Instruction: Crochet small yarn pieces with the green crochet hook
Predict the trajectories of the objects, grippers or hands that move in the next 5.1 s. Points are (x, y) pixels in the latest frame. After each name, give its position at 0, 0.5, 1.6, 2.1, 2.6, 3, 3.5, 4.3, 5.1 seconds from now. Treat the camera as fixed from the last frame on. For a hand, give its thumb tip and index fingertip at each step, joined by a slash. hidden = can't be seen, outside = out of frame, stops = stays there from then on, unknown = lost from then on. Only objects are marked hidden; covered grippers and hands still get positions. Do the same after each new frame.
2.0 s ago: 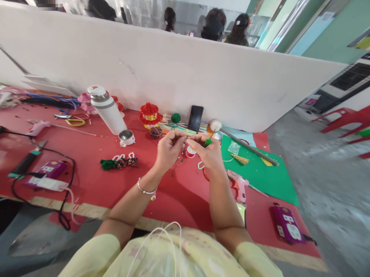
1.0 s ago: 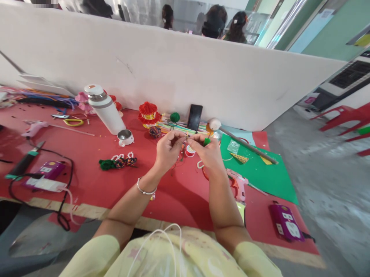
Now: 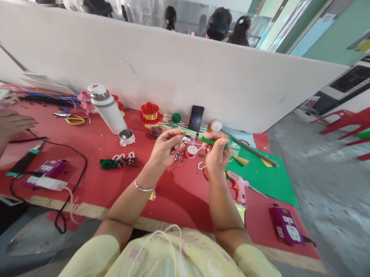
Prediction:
green crochet hook: (210, 142) (210, 142) (207, 141) (193, 155) (208, 146) (210, 144) (217, 148) (220, 143) (216, 175)
small multicolored yarn piece: (180, 145) (180, 146) (184, 142) (180, 143) (183, 143) (180, 146) (180, 148) (183, 149) (192, 168)
left hand: (184, 136)/(179, 134) (185, 137)/(179, 135) (188, 137)/(188, 133) (184, 135)/(174, 120) (186, 142)/(187, 129) (188, 141)/(192, 132) (183, 147)/(191, 135) (186, 141)/(186, 140) (196, 169)/(193, 164)
right hand: (224, 137)/(206, 138) (219, 137)/(203, 139) (198, 137)/(195, 132) (184, 147)/(180, 141) (200, 145)/(196, 141) (204, 143)/(199, 139) (207, 149)/(203, 146) (221, 139)/(211, 134) (198, 168)/(197, 166)

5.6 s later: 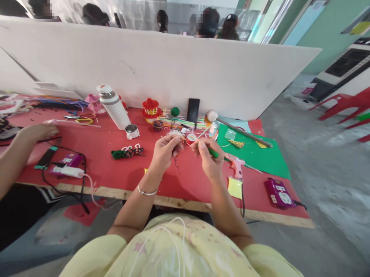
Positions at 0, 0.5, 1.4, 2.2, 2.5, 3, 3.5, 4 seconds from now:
green crochet hook: (211, 152) (208, 156) (198, 149) (198, 149) (198, 148) (197, 151) (197, 151) (209, 157)
right hand: (201, 143)/(195, 144) (195, 147)/(190, 148) (185, 142)/(188, 140) (185, 142)/(189, 140) (185, 143)/(188, 141) (184, 145)/(186, 144) (184, 145)/(187, 143) (195, 144)/(188, 149)

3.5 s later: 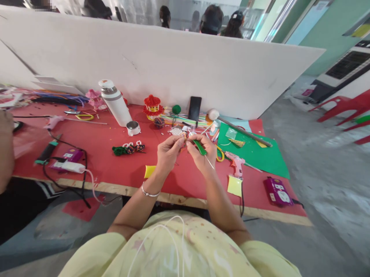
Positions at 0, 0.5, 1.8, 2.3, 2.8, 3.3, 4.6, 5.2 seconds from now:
green crochet hook: (199, 148) (212, 154) (205, 155) (206, 156) (197, 158) (207, 146) (198, 156) (200, 155)
left hand: (184, 139)/(185, 140) (180, 135)/(180, 140) (182, 138)/(184, 141) (189, 145)/(186, 131) (191, 148)/(188, 132) (184, 149)/(191, 139) (187, 150)/(185, 132) (186, 140)/(190, 139)
right hand: (187, 142)/(190, 140) (199, 141)/(191, 146) (191, 143)/(186, 143) (193, 146)/(190, 144) (188, 150)/(185, 143) (199, 144)/(194, 143) (189, 149)/(186, 146) (192, 148)/(188, 143)

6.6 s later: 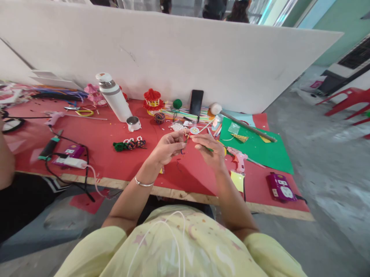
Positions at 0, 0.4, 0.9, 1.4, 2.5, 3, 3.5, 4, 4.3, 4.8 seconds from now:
green crochet hook: (208, 150) (211, 151) (219, 153) (218, 156) (208, 161) (216, 159) (206, 150) (204, 151) (204, 148) (206, 148)
left hand: (188, 145)/(190, 131) (184, 148)/(191, 135) (181, 151)/(191, 141) (178, 151)/(189, 142) (180, 151)/(192, 142) (178, 151)/(190, 145) (193, 150)/(198, 145) (189, 150)/(196, 137) (192, 152)/(195, 137) (192, 147)/(191, 130)
right hand: (196, 146)/(192, 141) (199, 150)/(194, 146) (202, 154)/(198, 151) (201, 157)/(196, 154) (192, 156)/(189, 150) (199, 159)/(195, 154) (208, 146)/(203, 145) (199, 150)/(195, 148) (199, 148)/(197, 146) (201, 147)/(199, 144)

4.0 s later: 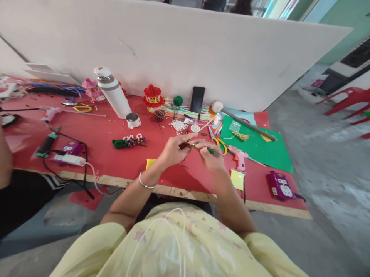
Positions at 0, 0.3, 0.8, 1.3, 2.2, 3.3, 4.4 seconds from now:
left hand: (190, 149)/(197, 135) (193, 150)/(196, 135) (194, 145)/(192, 127) (192, 144)/(181, 121) (184, 147)/(186, 128) (192, 142)/(186, 121) (194, 147)/(195, 128)
right hand: (201, 148)/(197, 147) (201, 147)/(198, 144) (202, 145)/(201, 143) (195, 149)/(193, 145) (195, 154)/(194, 147) (192, 147)/(191, 139) (204, 142)/(196, 140)

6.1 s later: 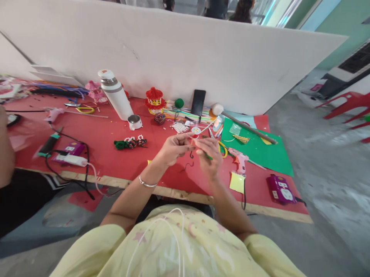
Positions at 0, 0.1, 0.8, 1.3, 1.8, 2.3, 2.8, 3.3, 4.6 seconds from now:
green crochet hook: (206, 155) (211, 153) (209, 149) (213, 154) (224, 150) (206, 152) (213, 152) (222, 148) (208, 147)
small multicolored yarn piece: (191, 148) (188, 148) (192, 149) (192, 150) (183, 156) (189, 147) (185, 151) (181, 154) (192, 147)
left hand: (195, 148)/(196, 134) (192, 149)/(195, 136) (196, 150)/(199, 134) (196, 150)/(196, 135) (188, 159)/(193, 150) (192, 146)/(192, 129) (189, 151)/(194, 136) (187, 154)/(193, 145) (196, 145)/(196, 136)
right hand: (196, 149)/(194, 143) (199, 150)/(196, 144) (210, 145)/(201, 144) (201, 150)/(198, 144) (211, 154)/(205, 151) (198, 147)/(195, 143) (200, 149)/(198, 143) (211, 150)/(205, 147) (211, 142)/(204, 141)

